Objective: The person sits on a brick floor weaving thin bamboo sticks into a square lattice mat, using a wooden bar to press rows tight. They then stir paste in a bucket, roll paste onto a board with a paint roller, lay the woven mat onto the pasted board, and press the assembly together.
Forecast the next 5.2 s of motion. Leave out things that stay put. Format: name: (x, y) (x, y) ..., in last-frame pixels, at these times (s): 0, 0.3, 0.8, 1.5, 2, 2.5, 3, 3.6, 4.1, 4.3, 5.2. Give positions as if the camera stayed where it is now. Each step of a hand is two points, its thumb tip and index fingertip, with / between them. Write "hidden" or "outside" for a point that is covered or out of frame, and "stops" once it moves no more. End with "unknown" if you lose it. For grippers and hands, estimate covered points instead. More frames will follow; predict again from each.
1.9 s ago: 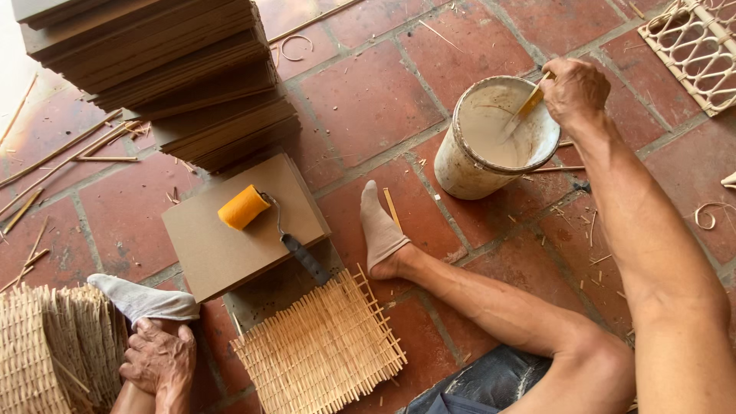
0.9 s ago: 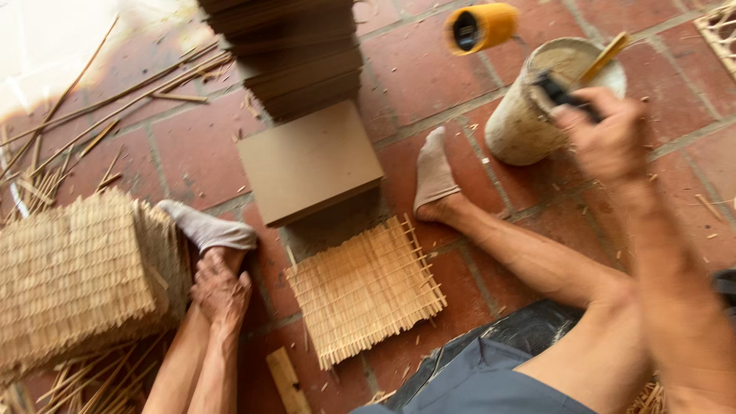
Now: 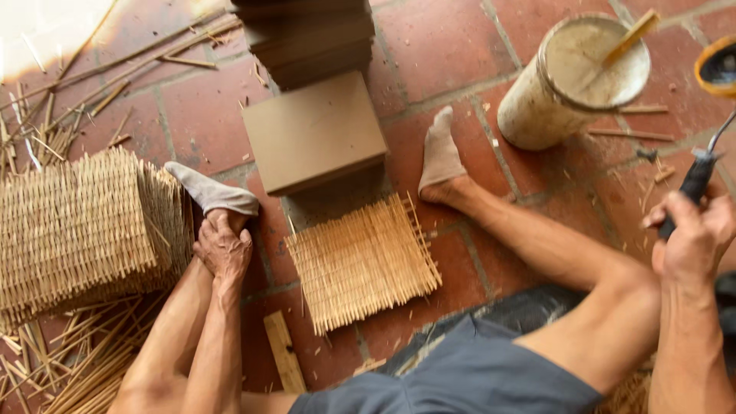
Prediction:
orange paint roller with black handle: (719, 67) outside (733, 150) (508, 162) (481, 148) (509, 93) (528, 117) (534, 141) (537, 143) (537, 141) (479, 135)
flat wooden stirring stick: (622, 45) (622, 45) (622, 45) (622, 45) (622, 45) (622, 45) (415, 25) (424, 9) outside outside outside
left hand: (245, 232)/(224, 213) (246, 228)/(228, 215) (249, 222)/(231, 207) (248, 226)/(231, 210) (247, 229)/(232, 215) (273, 183)/(272, 180) (396, 2)/(387, 2) outside outside outside outside
right hand: (673, 197)/(688, 188) outside (667, 268)/(673, 268) (520, 259)/(520, 250) (500, 245)/(498, 234) (528, 207)/(526, 190) (523, 210)/(523, 202) (524, 236)/(522, 229) (525, 240)/(521, 233) (526, 241)/(521, 234) (493, 225)/(502, 211)

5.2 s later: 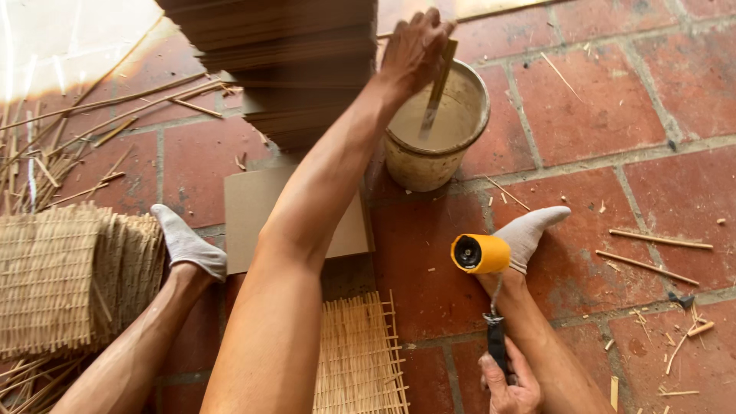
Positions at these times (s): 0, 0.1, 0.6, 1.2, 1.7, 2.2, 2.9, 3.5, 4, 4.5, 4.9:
orange paint roller with black handle: (481, 254) (494, 245) (444, 103) (462, 123) (458, 87) (456, 84) (444, 90) (416, 65) (365, 194) (268, 193) (356, 178)
flat wooden stirring stick: (438, 86) (437, 83) (435, 70) stops
left hand: (457, 29)/(452, 30) (441, 58)/(450, 42) (214, 317)/(190, 281) (221, 296)/(195, 265) (224, 294)/(198, 263) (220, 293)/(199, 262) (218, 291)/(199, 260) (224, 288)/(195, 253) stops
right hand: (485, 358)/(499, 338) (494, 348)/(511, 326) (516, 112)/(524, 120) (459, 118)/(474, 123) (545, 110)/(545, 112) (516, 155)/(511, 152) (492, 162)/(492, 154) (480, 168)/(484, 155) (441, 213)/(439, 192) (325, 183)/(331, 169) (411, 166)/(410, 142)

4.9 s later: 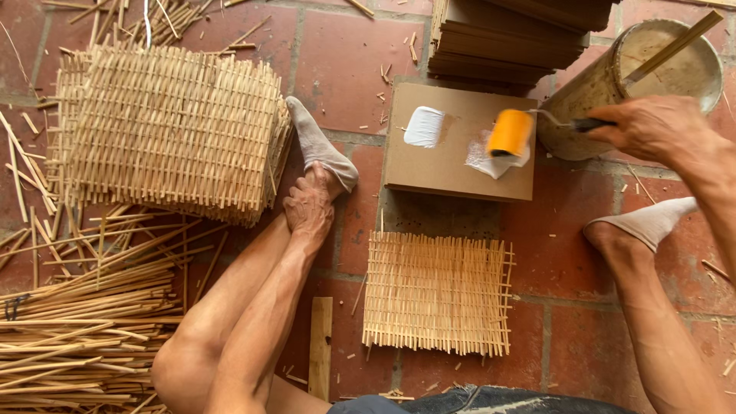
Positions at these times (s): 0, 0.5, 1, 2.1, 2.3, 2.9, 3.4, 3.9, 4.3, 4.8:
orange paint roller with black handle: (509, 133) (502, 132) (409, 113) (500, 155) (521, 166) (502, 130) (677, 62) (642, 114) (663, 94) (681, 79)
right hand: (590, 138)/(590, 113) (578, 135)/(576, 113) (482, 110)/(481, 93) (574, 173)/(577, 151) (587, 204)/(598, 178) (572, 156)/(578, 142) outside (637, 112)/(665, 112) (710, 157)/(718, 163) (697, 148)/(675, 157)

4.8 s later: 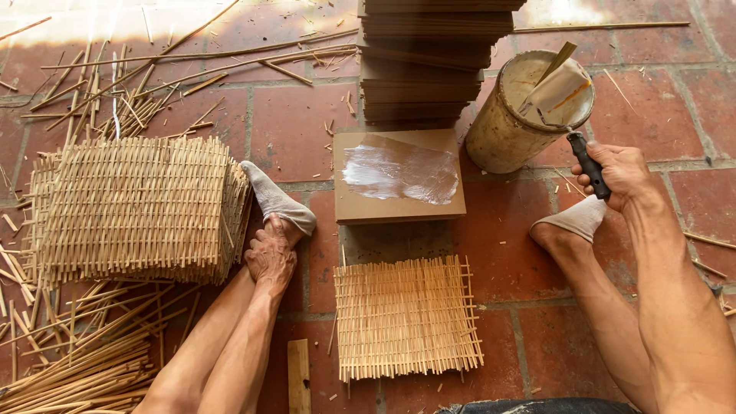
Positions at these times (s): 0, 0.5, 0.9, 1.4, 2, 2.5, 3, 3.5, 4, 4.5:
orange paint roller with black handle: (560, 91) (552, 61) (426, 130) (446, 159) (445, 165) (355, 143) (454, 180) (365, 167) (435, 185) (405, 194)
right hand: (590, 142)/(578, 153) (588, 133)/(584, 132) (488, 160)/(495, 146) (507, 174)/(511, 155) (510, 175)/(510, 155) (414, 129)/(409, 113) (504, 228)/(507, 206) (432, 168)/(424, 157) (497, 185)/(498, 167) (470, 186)/(463, 169)

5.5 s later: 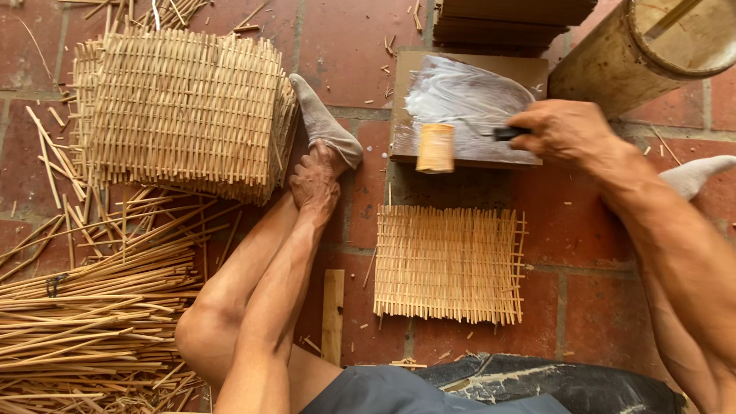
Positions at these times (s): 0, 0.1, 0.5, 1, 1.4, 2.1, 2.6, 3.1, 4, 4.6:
orange paint roller with black handle: (435, 148) (480, 150) (533, 125) (414, 51) (417, 130) (422, 96) (515, 88) (426, 59) (544, 138) (521, 66)
left hand: (327, 174)/(316, 137) (325, 172)/(316, 135) (330, 175)/(317, 135) (324, 179)/(305, 141) (326, 183)/(307, 144) (321, 181)/(304, 144) (322, 186)/(303, 148) (319, 189)/(300, 149) (327, 190)/(310, 146) (326, 179)/(307, 142)
right hand: (516, 145)/(508, 129) (567, 150)/(561, 128) (615, 147)/(629, 129) (442, 118)/(443, 111) (418, 205)/(425, 198) (437, 163)/(440, 160) (569, 134)/(579, 119) (488, 50)/(494, 39) (545, 206)/(562, 216) (517, 126)/(530, 134)

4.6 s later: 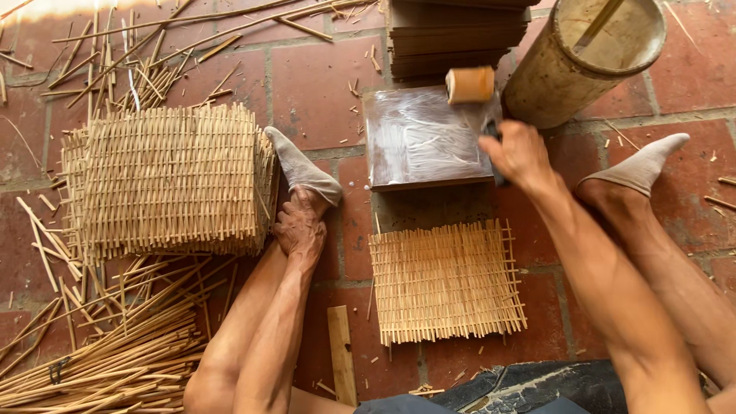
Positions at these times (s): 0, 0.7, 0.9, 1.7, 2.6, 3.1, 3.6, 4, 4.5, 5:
orange paint roller with black handle: (470, 85) (403, 125) (381, 112) (504, 150) (508, 160) (405, 139) (517, 119) (392, 99) (501, 84) (609, 22)
right hand: (478, 138)/(493, 142) (428, 181)/(438, 182) (409, 163)/(422, 168) (575, 184)/(576, 170) (588, 145)/(592, 125) (469, 128)/(471, 116) (590, 97)/(600, 79) (446, 81)/(451, 64) (543, 45)/(552, 36) (666, 107)/(671, 89)

